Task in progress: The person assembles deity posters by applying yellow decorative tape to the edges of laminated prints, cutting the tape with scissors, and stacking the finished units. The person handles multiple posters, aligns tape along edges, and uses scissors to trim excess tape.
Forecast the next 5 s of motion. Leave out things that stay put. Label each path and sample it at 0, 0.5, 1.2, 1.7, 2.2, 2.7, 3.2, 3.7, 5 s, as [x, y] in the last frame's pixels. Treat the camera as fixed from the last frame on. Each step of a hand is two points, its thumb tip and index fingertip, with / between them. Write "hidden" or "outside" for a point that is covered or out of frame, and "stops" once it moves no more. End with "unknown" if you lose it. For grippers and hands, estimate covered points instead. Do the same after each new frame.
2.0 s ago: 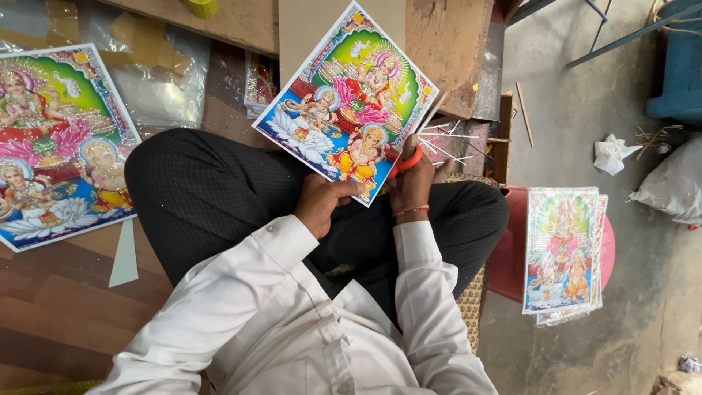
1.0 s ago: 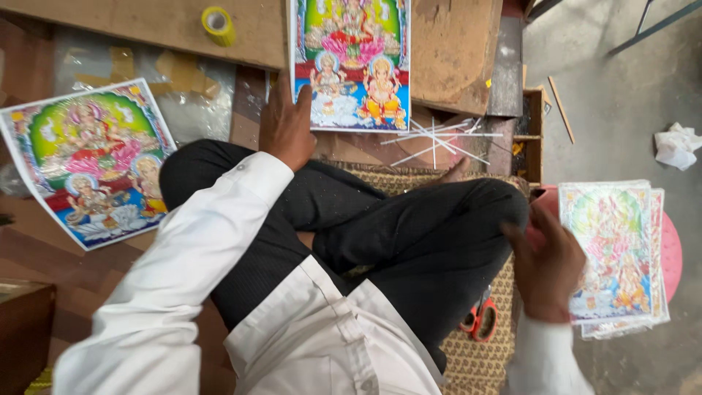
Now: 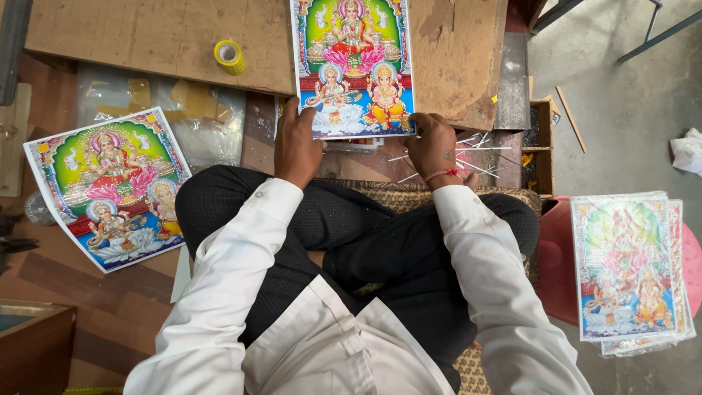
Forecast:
deity poster with backing board: [352, 63] [354, 60] [355, 60] [355, 61] [353, 65] [352, 69] [353, 72] [354, 74] [356, 82]
left hand: [322, 143]/[314, 110] [324, 140]/[313, 108] [326, 139]/[301, 100] [325, 133]/[300, 95] [302, 115]/[297, 94] [285, 40]/[290, 25] [288, 47]/[291, 32] [311, 126]/[291, 101] [303, 97]/[300, 102]
right hand: [403, 140]/[410, 119] [404, 140]/[413, 119] [401, 137]/[409, 120] [401, 136]/[409, 123] [399, 138]/[408, 123] [399, 140]/[413, 120] [398, 144]/[415, 121] [397, 141]/[419, 116] [496, 243]/[504, 240]

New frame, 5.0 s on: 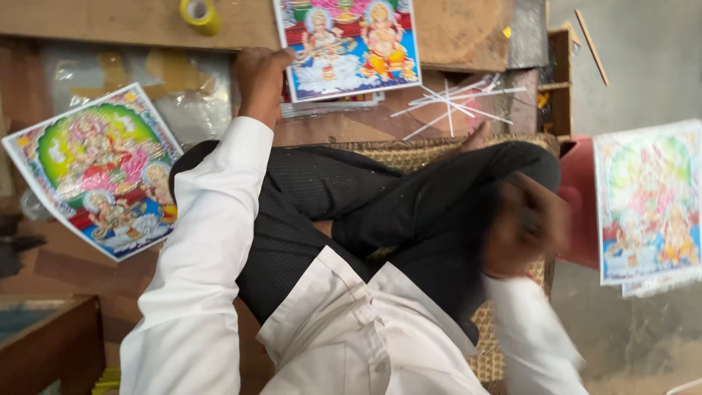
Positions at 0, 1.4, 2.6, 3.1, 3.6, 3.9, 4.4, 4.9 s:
deity poster with backing board: [347, 27] outside [393, 17] [394, 38] [391, 43] [391, 47] [377, 54] [359, 6]
orange-handled scissors: hidden [447, 187] [447, 162] [471, 154] [466, 155] [488, 140] [511, 147] [518, 247]
left hand: [290, 51]/[288, 59] [369, 71]/[368, 45] [382, 108]/[374, 68] [382, 119]/[370, 77] [379, 119]/[367, 79] [378, 128]/[365, 86] [357, 121]/[352, 88] [308, 66]/[324, 53]
right hand: [511, 193]/[520, 189] [436, 234]/[406, 165] [403, 175]/[412, 132] [432, 156]/[428, 106] [439, 153]/[433, 114] [453, 134]/[447, 89] [488, 140]/[465, 122] [498, 257]/[523, 249]

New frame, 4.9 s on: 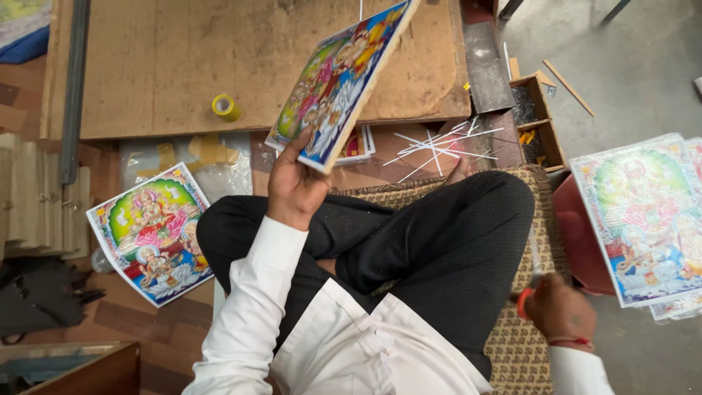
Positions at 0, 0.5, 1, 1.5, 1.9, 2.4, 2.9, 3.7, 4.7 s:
deity poster with backing board: [335, 86] [341, 71] [329, 89] [340, 110] [350, 115] [342, 87] [331, 87] [330, 79] [330, 79]
orange-handled scissors: [534, 280] [509, 308] hidden hidden hidden hidden hidden hidden hidden
stack of loose deity prints: [151, 233] [151, 233] [151, 233] [151, 233] [151, 233] [151, 233] [151, 233] [151, 233] [190, 336]
left hand: [302, 133]/[315, 122] [290, 104]/[297, 106] [320, 124]/[323, 109] [332, 149]/[342, 136] [331, 145]/[337, 135] [317, 147]/[319, 145] [318, 158]/[294, 137] [296, 152]/[268, 131] [158, 292]/[146, 280]
right hand: [518, 294]/[544, 283] [534, 245]/[547, 234] [426, 115]/[386, 118] [406, 145]/[393, 127] [412, 151]/[397, 135] [355, 118]/[349, 117] [392, 147]/[408, 128] [406, 137]/[420, 117] [383, 169]/[386, 159]

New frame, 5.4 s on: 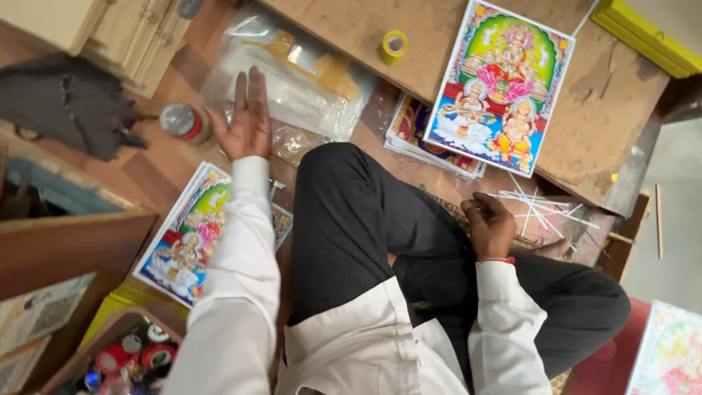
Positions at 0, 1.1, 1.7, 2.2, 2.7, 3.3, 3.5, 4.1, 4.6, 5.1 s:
deity poster with backing board: [500, 87] [500, 87] [500, 87] [500, 87] [500, 87] [500, 87] [500, 87] [500, 87] [490, 101] [487, 110]
clear plastic sheet: hidden hidden [287, 94] [289, 91] [275, 96] [394, 72] [568, 89] [508, 96] [492, 103] [489, 112]
left hand: [257, 92]/[241, 85] [315, 74]/[282, 42] [291, 66]/[245, 31] [278, 52]/[235, 17] [241, 81]/[237, 77] [398, 39]/[385, 17] outside [455, 94]/[459, 57] [431, 142]/[431, 105] [427, 148]/[435, 120]
right hand: [466, 206]/[474, 196] [456, 211]/[468, 195] [454, 203]/[463, 193] [452, 201]/[461, 192] [453, 201]/[462, 192] [467, 211]/[437, 201] [582, 170]/[516, 145] [557, 142]/[556, 133] [526, 165]/[540, 156] [512, 179]/[522, 167]

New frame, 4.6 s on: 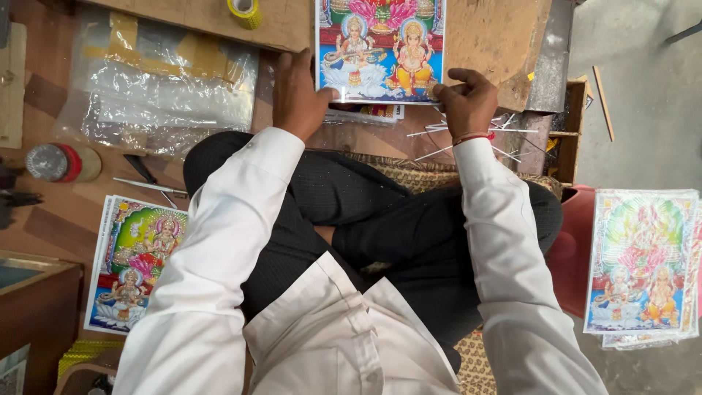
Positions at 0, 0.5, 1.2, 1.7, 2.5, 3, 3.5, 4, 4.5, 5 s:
left hand: [333, 95]/[316, 55] [331, 103]/[326, 70] [330, 98]/[325, 68] [329, 95]/[325, 72] [331, 90]/[323, 55] [333, 94]/[318, 55] [331, 95]/[321, 63] [330, 97]/[317, 67] [336, 101]/[320, 63] [328, 78]/[319, 60]
right hand: [438, 88]/[450, 74] [429, 108]/[434, 92] [421, 108]/[434, 88] [423, 106]/[435, 89] [428, 101]/[438, 86] [431, 101]/[436, 89] [425, 107]/[432, 87] [422, 103]/[431, 91] [431, 102]/[439, 89] [443, 104]/[446, 86]

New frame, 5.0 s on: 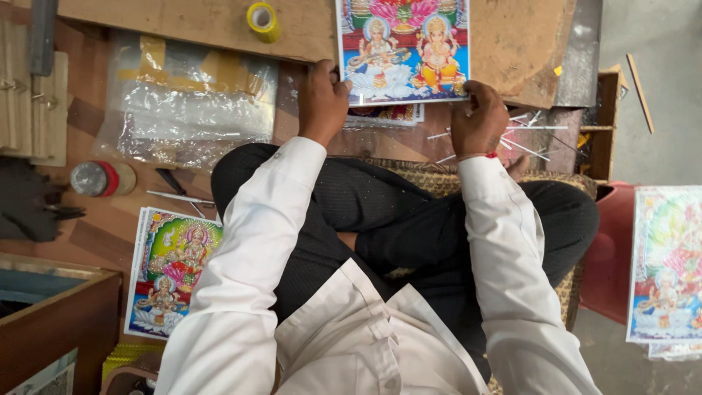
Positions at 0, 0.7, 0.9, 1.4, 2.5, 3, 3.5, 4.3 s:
deity poster with backing board: [403, 33] [402, 5] [404, 6] [406, 23] [403, 27] [421, 36] stops
yellow tape roll: [263, 21] [263, 21] [263, 21] [263, 21] [263, 21] [304, 20] [396, 141] [310, 123]
clear plastic sheet: [403, 35] [402, 5] [404, 6] [406, 23] [403, 27] [421, 36] stops
left hand: [347, 84]/[337, 67] outside outside outside [354, 105]/[334, 65] [306, 37]/[298, 18] [388, 160]/[392, 142] [344, 129]/[319, 127]
right hand: [465, 104]/[468, 86] [476, 3]/outside [474, 6]/outside [490, 23]/outside [459, 108]/[471, 87] [425, 132]/[436, 109] [412, 141]/[413, 127] [469, 111]/[468, 113]

